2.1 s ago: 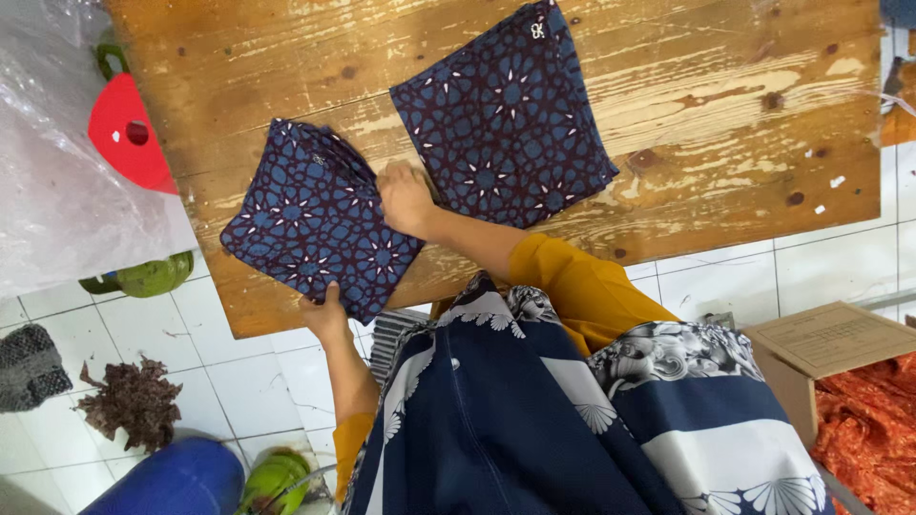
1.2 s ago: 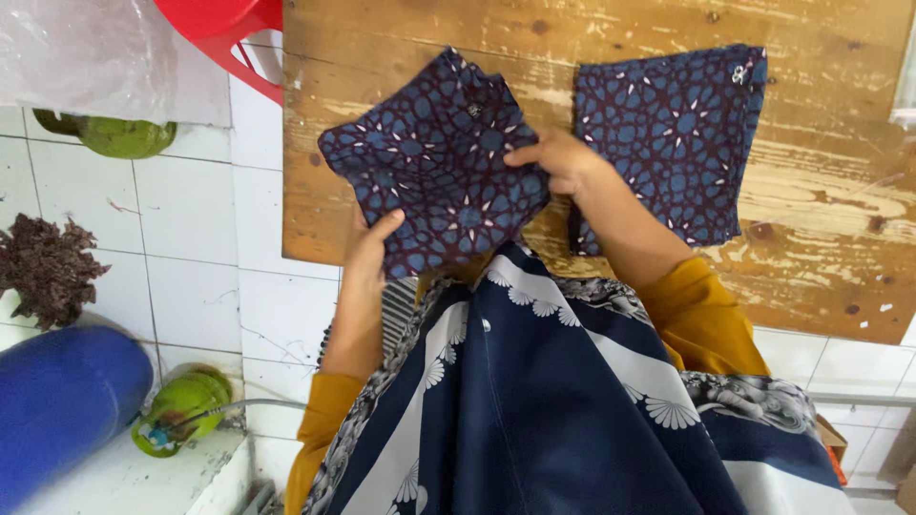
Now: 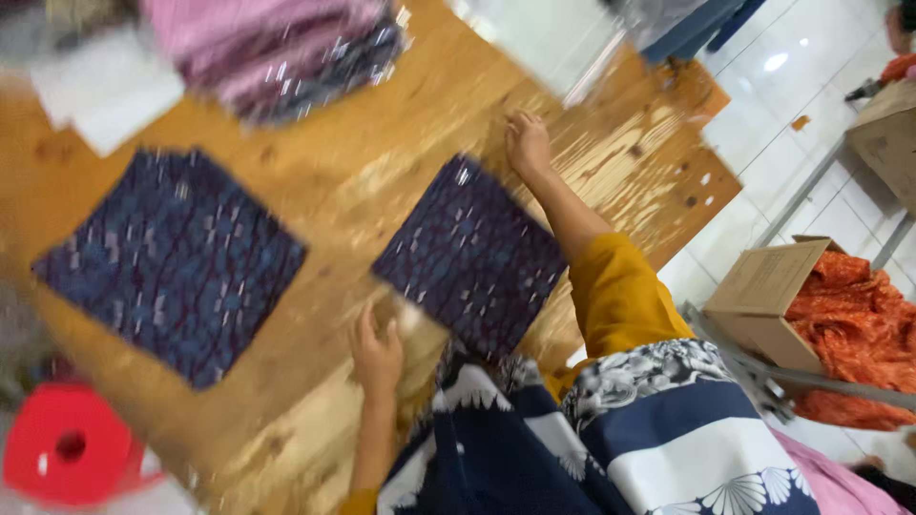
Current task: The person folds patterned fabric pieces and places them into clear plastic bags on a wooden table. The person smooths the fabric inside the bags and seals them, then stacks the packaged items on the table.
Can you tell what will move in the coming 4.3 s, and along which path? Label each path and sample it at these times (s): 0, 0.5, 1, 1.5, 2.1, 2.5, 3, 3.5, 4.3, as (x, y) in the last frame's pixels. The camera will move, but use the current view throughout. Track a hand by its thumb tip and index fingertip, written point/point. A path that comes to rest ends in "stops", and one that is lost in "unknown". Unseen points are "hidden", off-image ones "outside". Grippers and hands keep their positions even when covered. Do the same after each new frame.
folded navy patterned fabric with white logo: (469, 255) (469, 255) (469, 255) (469, 255) (469, 255) (471, 276) (451, 278) (456, 285) (480, 272)
clear plastic bag: hidden (519, 17) (563, 8) (587, 37) (449, 284) (374, 303) (311, 359) stops
left hand: (391, 328)/(369, 308) (375, 315)/(345, 312) (384, 311)/(356, 306) (422, 308)/(407, 300) (409, 340)/(410, 334) (345, 390)/(352, 387) (302, 448)/(294, 440) (392, 308)/(376, 299) (419, 281)/(412, 280)
right hand: (508, 129)/(508, 118) (545, 83)/(547, 66) (584, 49)/(588, 42) (602, 58)/(607, 61) (481, 344)/(477, 341) (508, 271)/(511, 248) (507, 242)/(510, 221) (477, 230)/(490, 205) (492, 217)/(487, 206)

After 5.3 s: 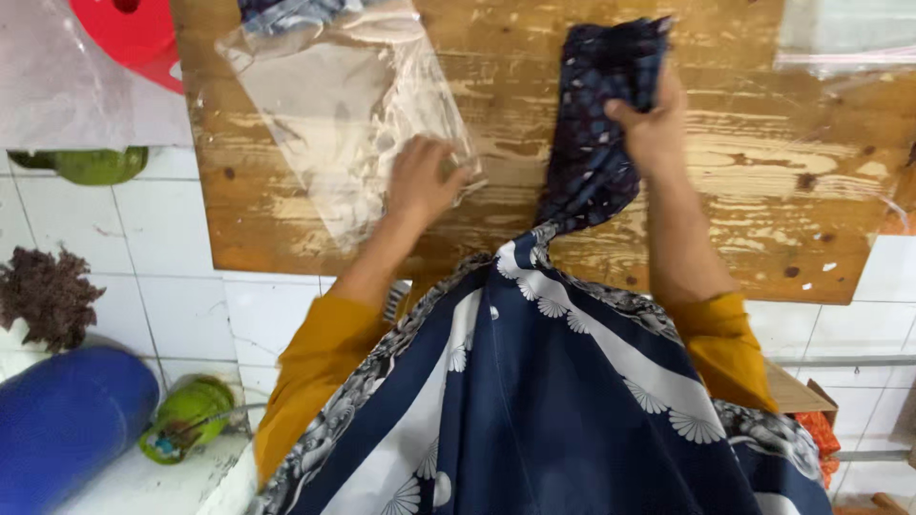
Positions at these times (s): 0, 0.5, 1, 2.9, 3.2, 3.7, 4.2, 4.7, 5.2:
folded navy patterned fabric with white logo: (601, 122) (600, 168) (557, 173) (687, 228) (689, 229) (699, 232) (712, 226) (726, 204) (723, 216)
clear plastic bag: (358, 114) (341, 107) (319, 53) outside (469, 38) (470, 27) (471, 18) (491, 57) (465, 82)
left hand: (466, 171)/(454, 151) (360, 190)/(371, 175) (293, 141)/(302, 125) outside outside unknown
right hand: (606, 106)/(632, 45) (595, 168)/(616, 111) (550, 186)/(568, 134) (715, 251)/(774, 199) (724, 245)/(761, 206) (728, 249)/(782, 198) (738, 248)/(786, 199) (759, 225)/(803, 172) (754, 241)/(798, 191)

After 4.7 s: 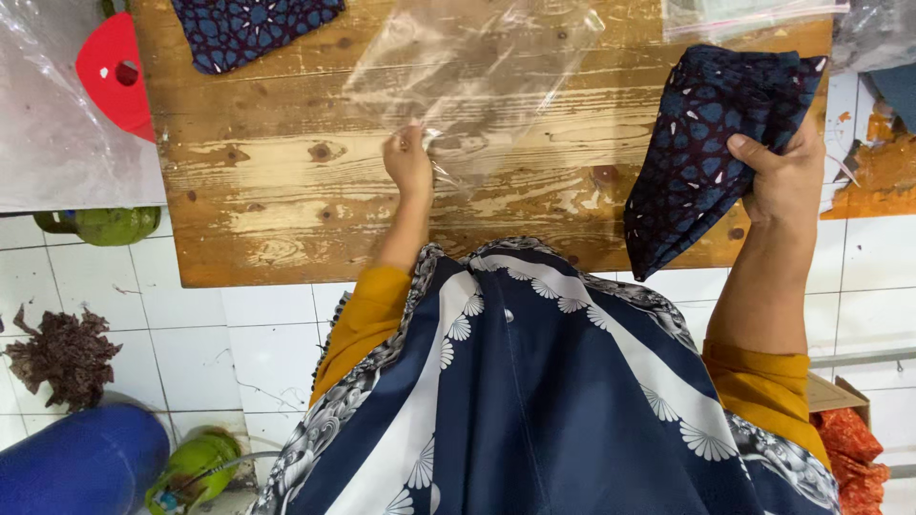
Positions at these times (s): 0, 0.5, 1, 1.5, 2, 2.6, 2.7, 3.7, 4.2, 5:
folded navy patterned fabric with white logo: (706, 147) (709, 161) (716, 171) (673, 203) (587, 218) (563, 241) (563, 236) (545, 194) (553, 178) (531, 184)
clear plastic bag: (479, 74) (462, 99) (484, 94) (512, 67) (499, 100) (496, 105) (509, 107) (511, 116) (512, 123) (508, 138)
left hand: (410, 124)/(409, 121) (404, 174)/(401, 158) (443, 161)/(437, 117) (513, 123)/(542, 107) (511, 185)/(536, 149) (502, 184)/(533, 157) (503, 188)/(538, 160) (498, 197)/(533, 184) (500, 212)/(515, 197) (452, 212)/(450, 194)
right hand: (729, 143)/(756, 87) (728, 160)/(756, 105) (732, 169)/(767, 112) (687, 208)/(735, 150) (597, 218)/(619, 162) (547, 208)/(555, 169) (540, 202)/(547, 169) (531, 153)/(552, 115) (527, 184)/(535, 151) (483, 203)/(479, 180)

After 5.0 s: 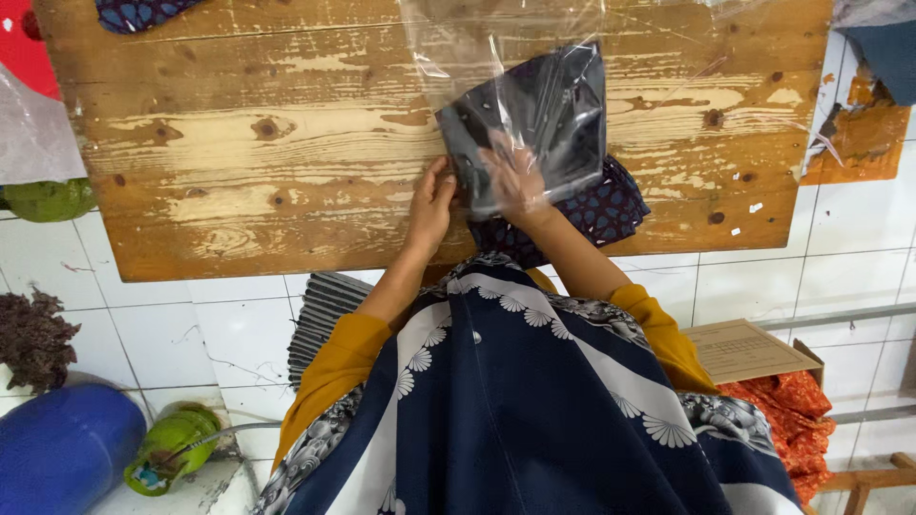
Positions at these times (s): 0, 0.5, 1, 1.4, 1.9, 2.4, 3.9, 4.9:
folded navy patterned fabric with white logo: (541, 150) (547, 156) (545, 163) (563, 153) (509, 168) (521, 108) (568, 125) (572, 121)
clear plastic bag: (512, 93) (519, 94) (517, 100) (528, 95) (487, 112) (478, 21) (548, 31) (551, 36)
left hand: (450, 180)/(446, 159) (452, 181)/(446, 163) (452, 183)/(448, 167) (459, 181)/(454, 164) (509, 257)/(507, 234) (502, 175)/(493, 143) (581, 74)/(576, 51) (608, 124)/(598, 83)
right hand: (485, 171)/(483, 146) (522, 141)/(555, 100) (526, 137)/(559, 95) (481, 194)/(486, 145) (496, 229)/(494, 197) (568, 162)/(567, 150) (653, 111)/(654, 100) (679, 113)/(676, 94)

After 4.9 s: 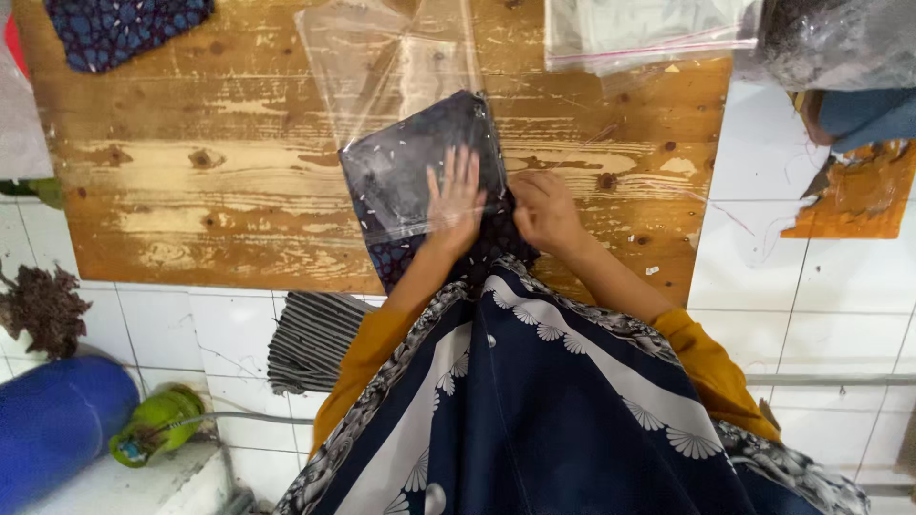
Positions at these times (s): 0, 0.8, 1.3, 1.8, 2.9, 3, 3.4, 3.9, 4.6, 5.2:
folded navy patterned fabric with white logo: (434, 193) (531, 288) hidden hidden hidden hidden hidden (497, 205) (415, 173) (403, 205)
clear plastic bag: (408, 117) (483, 167) hidden hidden hidden hidden hidden (488, 160) (393, 114) (387, 159)
left hand: (484, 194)/(472, 156) (726, 302)/(733, 287) outside outside outside outside (689, 405)/(704, 409) (413, 158)/(436, 153) (342, 197)/(345, 196) (340, 251)/(339, 243)
right hand: (519, 198)/(512, 181) (527, 220)/(530, 210) unknown

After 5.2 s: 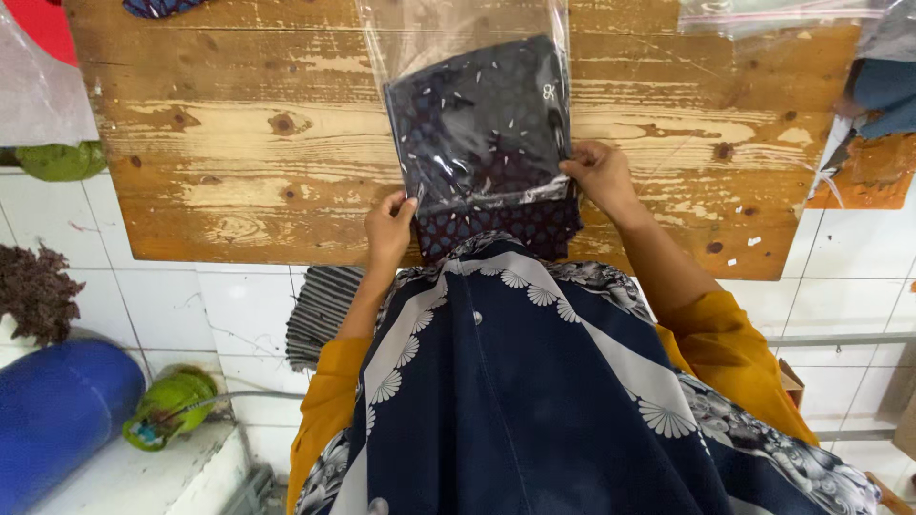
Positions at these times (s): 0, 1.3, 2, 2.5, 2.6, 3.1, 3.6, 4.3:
folded navy patterned fabric with white logo: (484, 147) (535, 127) (533, 136) (484, 82) (476, 82) (464, 94) (454, 94) (454, 82)
clear plastic bag: (469, 93) (532, 97) (534, 123) (483, 88) (476, 88) (464, 100) (457, 100) (457, 88)
left hand: (412, 199)/(407, 191) (426, 149)/(434, 150) (364, 142)/(360, 146) (436, 182)/(418, 152) (455, 184)/(446, 144) (493, 194)/(498, 175) (497, 198)/(503, 178) (497, 208)/(504, 187)
right hand: (563, 165)/(564, 149) (648, 85)/(642, 62) (713, 83)/(704, 68) (597, 143)/(608, 104) (556, 147)/(569, 104) (525, 197)/(520, 191) (458, 157)/(465, 119) (456, 79)/(466, 35)

